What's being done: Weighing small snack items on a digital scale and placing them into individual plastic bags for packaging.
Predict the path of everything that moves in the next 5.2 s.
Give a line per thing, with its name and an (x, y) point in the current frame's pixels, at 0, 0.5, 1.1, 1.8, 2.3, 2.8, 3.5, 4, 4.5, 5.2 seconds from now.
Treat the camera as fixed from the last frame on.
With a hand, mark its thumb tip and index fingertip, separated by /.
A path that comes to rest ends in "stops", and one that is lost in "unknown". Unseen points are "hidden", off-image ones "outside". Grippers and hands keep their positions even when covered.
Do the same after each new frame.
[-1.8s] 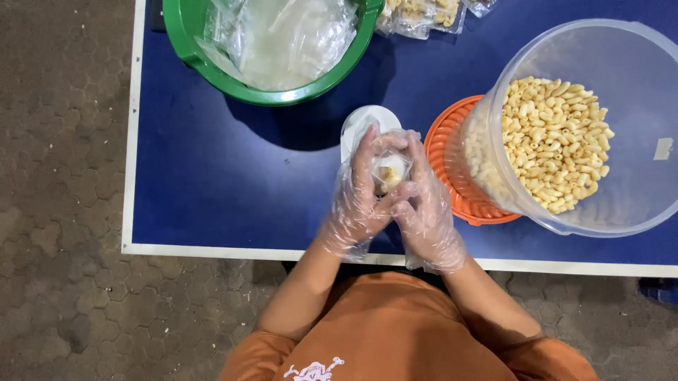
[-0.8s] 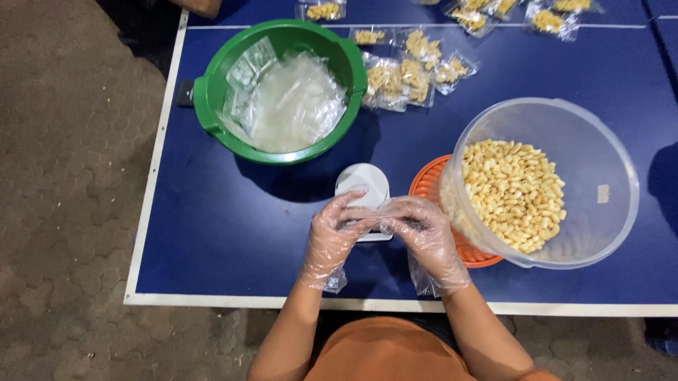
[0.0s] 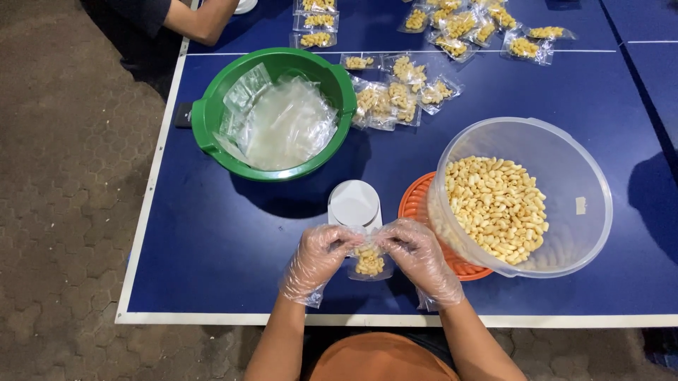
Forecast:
small clear bag of snacks: (369, 257) (359, 264) (381, 190) (372, 103) stops
small clear plastic bag: hidden hidden hidden hidden hidden (280, 102) (360, 235) (358, 273) (373, 225) (362, 217)
left hand: (363, 242)/(361, 237) (360, 236)/(354, 235) (387, 205)/(382, 199) (413, 127)/(394, 114) (319, 119)/(283, 76) (276, 101)/(270, 108) (337, 225)/(349, 217) (367, 286)/(370, 246) (403, 251)/(382, 193) (387, 225)/(381, 193)
right hand: (375, 241)/(375, 242) (372, 242)/(376, 241) (389, 248)/(391, 265) (382, 261)/(389, 275) (379, 262)/(385, 276) (378, 262)/(383, 277) (380, 296)/(390, 245) (352, 301)/(348, 236) (361, 246)/(378, 188) (383, 229)/(382, 223)

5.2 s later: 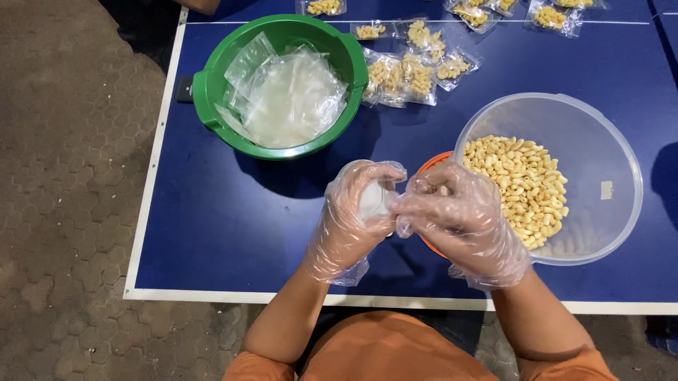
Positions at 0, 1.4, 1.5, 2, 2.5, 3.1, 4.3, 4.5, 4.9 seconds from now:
small clear plastic bag: (379, 201) (362, 202) (363, 206) (366, 208) (373, 211) (404, 246) (391, 235) (396, 248) (398, 249)
left hand: (406, 210)/(400, 175) (389, 198)/(379, 184) (398, 202)/(387, 187) (398, 201)/(387, 190) (409, 220)/(398, 192) (443, 249)/(433, 240) (403, 222)/(415, 217) (414, 232)/(426, 230) (424, 238)/(431, 234)
right hand: (401, 215)/(400, 207) (406, 198)/(402, 192) (407, 197)/(404, 184) (392, 200)/(399, 180) (396, 194)/(395, 190) (409, 152)/(420, 148) (389, 140)/(394, 126) (387, 152)/(391, 130) (403, 143)/(405, 134)

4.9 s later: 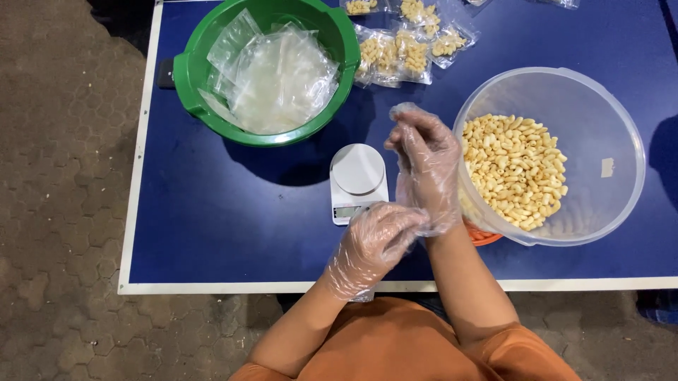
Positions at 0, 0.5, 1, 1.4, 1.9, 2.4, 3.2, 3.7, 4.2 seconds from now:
small clear plastic bag: (396, 235) (347, 202) (354, 191) (359, 190) (400, 199) (400, 195) (376, 192) (379, 182) (387, 193)
left hand: (423, 223)/(430, 219) (384, 211)/(358, 172) (386, 192)/(356, 160) (399, 187)/(370, 171) (427, 196)/(416, 172) (430, 200)/(417, 186) (416, 207)/(391, 160) (416, 212)/(386, 156) (428, 206)/(402, 184)
right hand: (400, 125)/(401, 114) (510, 140)/(512, 129) (479, 165)/(499, 167) (501, 150)/(495, 133) (416, 194)/(390, 172) (413, 191)/(390, 133) (483, 160)/(481, 159) (483, 189)/(475, 190) (497, 152)/(494, 153)

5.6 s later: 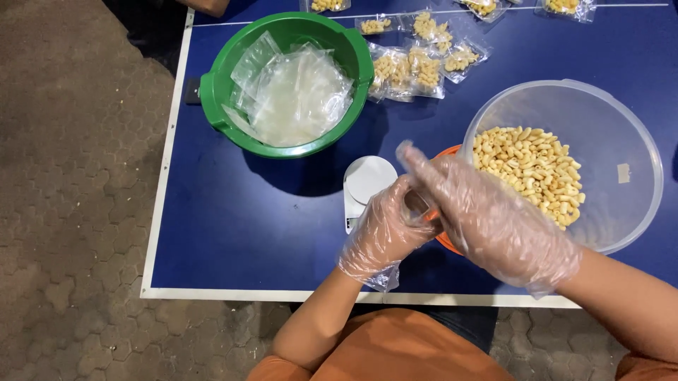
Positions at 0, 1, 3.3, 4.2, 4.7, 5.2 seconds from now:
small clear plastic bag: (415, 206) (327, 245) (426, 154) (315, 205) (342, 195) (362, 197)
left hand: (445, 222)/(427, 191) (347, 248)/(336, 233) (450, 163)/(440, 140) (339, 202)/(326, 193) (369, 196)/(356, 176) (393, 202)/(379, 183)
right hand: (442, 209)/(412, 155) (515, 224)/(498, 244) outside (522, 210)/(513, 189) (542, 158)/(515, 167) (530, 160)/(516, 147)

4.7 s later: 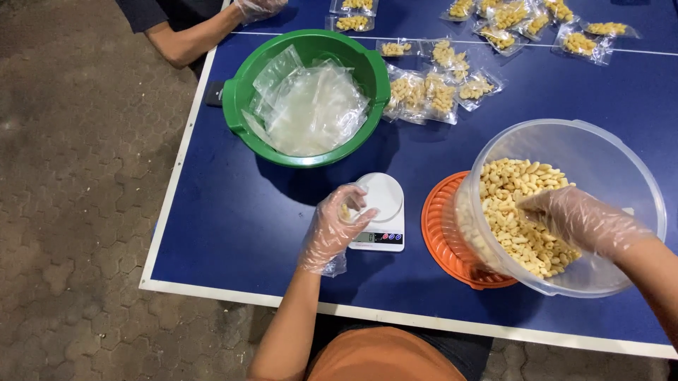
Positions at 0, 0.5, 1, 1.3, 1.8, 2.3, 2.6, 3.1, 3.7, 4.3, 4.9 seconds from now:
small clear plastic bag: (350, 210) (369, 214) (403, 225) (400, 225) (400, 225) (404, 234) (370, 214) (371, 210) (377, 214) (419, 243) (399, 224)
left hand: (375, 213)/(364, 193) (398, 222)/(387, 202) (436, 237)/(427, 210) (434, 234)/(427, 199) (433, 236)/(426, 206) (434, 249)/(432, 220) (404, 231)/(387, 210) (405, 229)/(390, 205) (411, 229)/(395, 208) (451, 255)/(449, 218) (433, 235)/(425, 215)
right hand: (549, 193)/(521, 199) (536, 195)/(523, 181) (437, 222)/(411, 204) (436, 220)/(395, 196) (430, 229)/(388, 193) (405, 231)/(386, 179) (499, 193)/(497, 195) (530, 257)/(514, 255) (515, 227)/(510, 232) (436, 246)/(418, 238) (499, 207)/(488, 175)

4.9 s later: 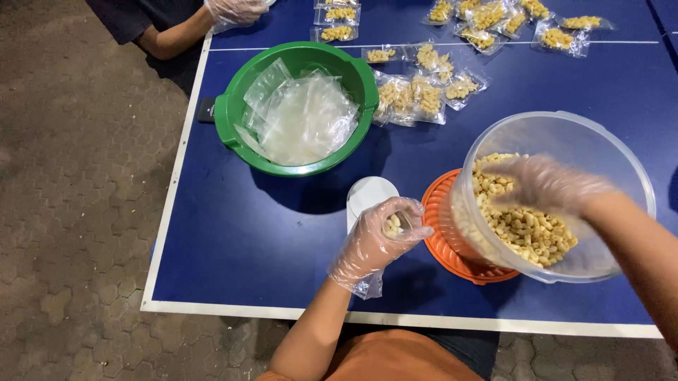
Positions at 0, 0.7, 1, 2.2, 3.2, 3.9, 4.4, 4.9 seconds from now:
small clear plastic bag: (395, 224) (388, 219) (387, 217) (399, 224) (308, 263) (367, 259) (379, 258) (333, 244)
left hand: (429, 233)/(420, 214) (421, 225)/(414, 193) (420, 225)/(414, 194) (429, 235)/(418, 203) (322, 257)/(314, 246) (381, 258)/(381, 227) (399, 277)/(399, 239) (353, 248)/(347, 219)
right hand: (492, 201)/(478, 171) (509, 169)/(491, 177) (511, 207)/(498, 199) (410, 206)/(382, 231) (402, 216)/(407, 214) (362, 257)/(358, 256) (389, 296)/(380, 272) (507, 257)/(497, 250)

